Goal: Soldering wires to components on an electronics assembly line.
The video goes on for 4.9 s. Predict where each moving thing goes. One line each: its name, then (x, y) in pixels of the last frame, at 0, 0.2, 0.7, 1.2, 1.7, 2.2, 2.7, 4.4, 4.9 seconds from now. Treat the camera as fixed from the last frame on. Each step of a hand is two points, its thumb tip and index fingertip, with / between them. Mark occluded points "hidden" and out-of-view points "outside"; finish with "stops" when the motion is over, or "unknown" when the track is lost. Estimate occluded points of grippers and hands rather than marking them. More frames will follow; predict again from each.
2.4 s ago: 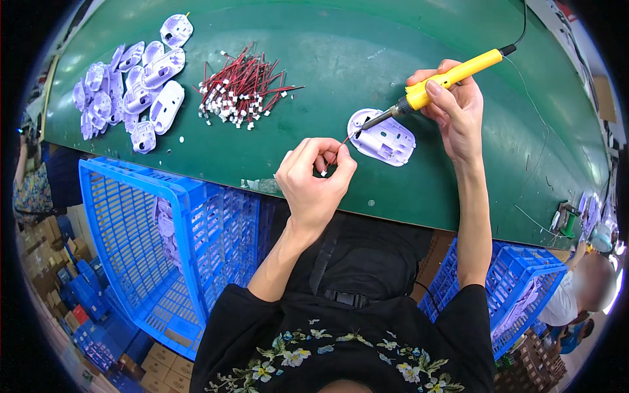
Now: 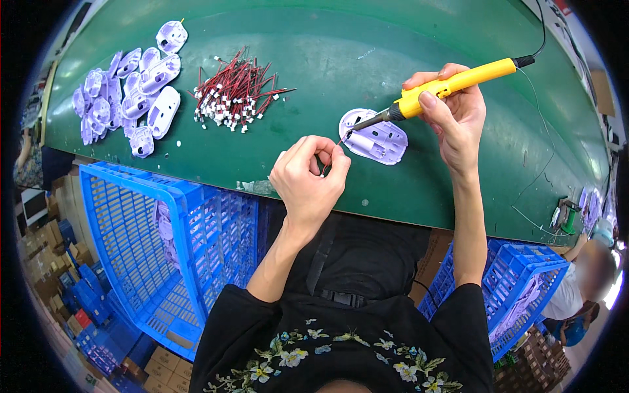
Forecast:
yellow soldering iron: (447, 87) (449, 87) (446, 87) (446, 88) (445, 88) (459, 87) (465, 91) (468, 109) (466, 109)
red-black wire with white connector: (332, 155) (332, 155) (332, 154) (331, 154) (332, 154) (332, 152) (337, 144) (346, 172) (346, 173)
left hand: (333, 149)/(328, 151) (332, 150)/(328, 151) (331, 150)/(327, 152) (331, 151)/(327, 154) (330, 151)/(326, 154) (330, 152)/(326, 154) (331, 154)/(331, 149) (361, 171)/(360, 165) (360, 172)/(360, 167)
right hand: (420, 96)/(440, 73) (423, 95)/(443, 73) (419, 97)/(439, 74) (420, 98)/(440, 74) (419, 98)/(438, 73) (436, 94)/(454, 73) (440, 96)/(459, 76) (457, 110)/(465, 92) (454, 111)/(463, 93)

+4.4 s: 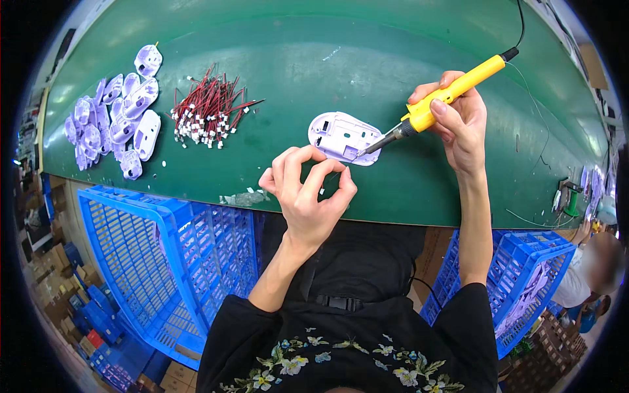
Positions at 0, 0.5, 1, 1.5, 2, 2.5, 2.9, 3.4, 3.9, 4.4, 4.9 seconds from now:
yellow soldering iron: (444, 97) (442, 98) (445, 97) (443, 97) (443, 98) (444, 98) (465, 91) (465, 104) (456, 101) stops
lavender plastic housing: (345, 138) (346, 138) (346, 138) (346, 138) (346, 138) (346, 138) (346, 138) (172, 247) hidden hidden hidden
lavender plastic housing: (147, 135) (147, 135) (147, 135) (147, 135) (147, 135) (147, 135) (147, 135) (147, 135) (147, 135) (223, 136) (326, 166)
right hand: (430, 101)/(439, 80) (428, 102)/(438, 81) (434, 101)/(442, 81) (434, 96)/(438, 81) (436, 94)/(438, 83) (437, 101)/(442, 82) (454, 94)/(459, 75) (464, 103)/(468, 85) (452, 101)/(456, 84) stops

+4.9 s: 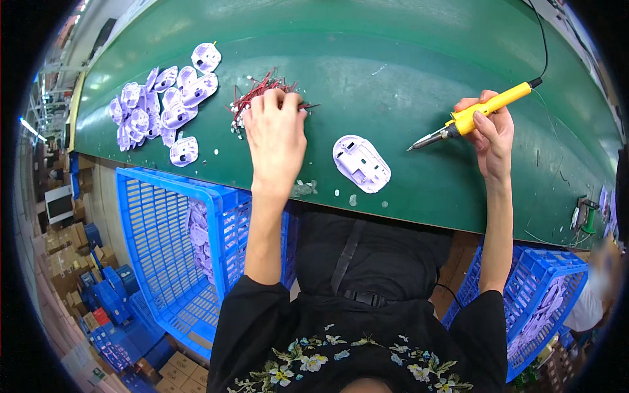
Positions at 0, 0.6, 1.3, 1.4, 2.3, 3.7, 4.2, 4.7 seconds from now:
yellow soldering iron: (479, 112) (475, 114) (414, 82) (413, 86) (410, 90) (432, 83) (446, 105) (435, 115)
red-black wire with white connector: hidden (310, 126) (330, 167) (330, 167) (333, 167) (333, 168) (343, 160) (342, 183)
left hand: (302, 111)/(299, 100) (303, 128)/(303, 123) (338, 163)/(332, 163) (338, 162)/(331, 161) (340, 163)/(335, 160) (339, 164)/(334, 160) (333, 166)/(335, 160) (359, 196)/(359, 188)
right hand: (475, 111)/(480, 98) (474, 112)/(475, 97) (408, 77)/(411, 69) (407, 81)/(410, 72) (401, 88)/(405, 76) (422, 81)/(431, 66) (444, 97)/(440, 86) (428, 116)/(428, 99)

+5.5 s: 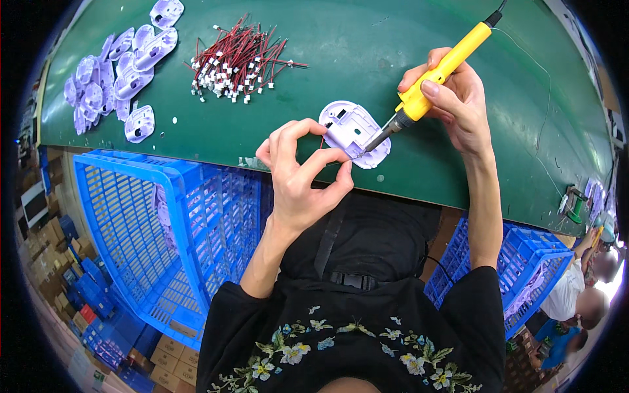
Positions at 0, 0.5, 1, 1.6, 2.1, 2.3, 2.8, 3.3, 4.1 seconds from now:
yellow soldering iron: (434, 80) (432, 80) (432, 81) (432, 81) (432, 81) (432, 81) (444, 77) (461, 90) (453, 96)
lavender plastic housing: (355, 135) (355, 135) (355, 135) (355, 135) (355, 135) (355, 135) (355, 135) (359, 151) hidden
red-black wire with white connector: (320, 146) (320, 146) (320, 145) (320, 146) (321, 146) (320, 146) (321, 146) (328, 168) hidden
left hand: (340, 167)/(339, 157) (339, 168)/(339, 159) (340, 168)/(339, 159) (340, 168)/(339, 160) (341, 169)/(340, 162) (341, 169)/(339, 162) (342, 168)/(341, 161) (325, 189)/(324, 185) (155, 138)/(138, 135)
right hand: (422, 83)/(425, 60) (419, 85)/(422, 62) (419, 86)/(421, 63) (419, 88)/(421, 62) (418, 88)/(422, 64) (418, 88)/(422, 63) (435, 78)/(434, 57) (459, 88)/(458, 68) (445, 96)/(448, 75)

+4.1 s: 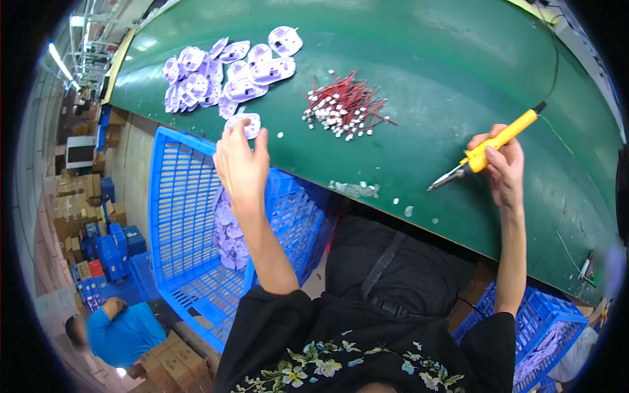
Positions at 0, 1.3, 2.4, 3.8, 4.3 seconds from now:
yellow soldering iron: (491, 147) (496, 148) (510, 140) (485, 132) (472, 131)
lavender plastic housing: (246, 126) (260, 112) (426, 181) stops
red-black wire with white connector: hidden hidden hidden (380, 163) (380, 185)
left hand: (257, 132)/(241, 125) (271, 119)/(267, 117) (371, 124)/(369, 118) (385, 163)/(382, 161) (392, 183)/(384, 179)
right hand: (485, 147)/(490, 131) (488, 150)/(490, 131) (510, 136)/(510, 125) (485, 121)/(481, 117) (463, 132)/(469, 116)

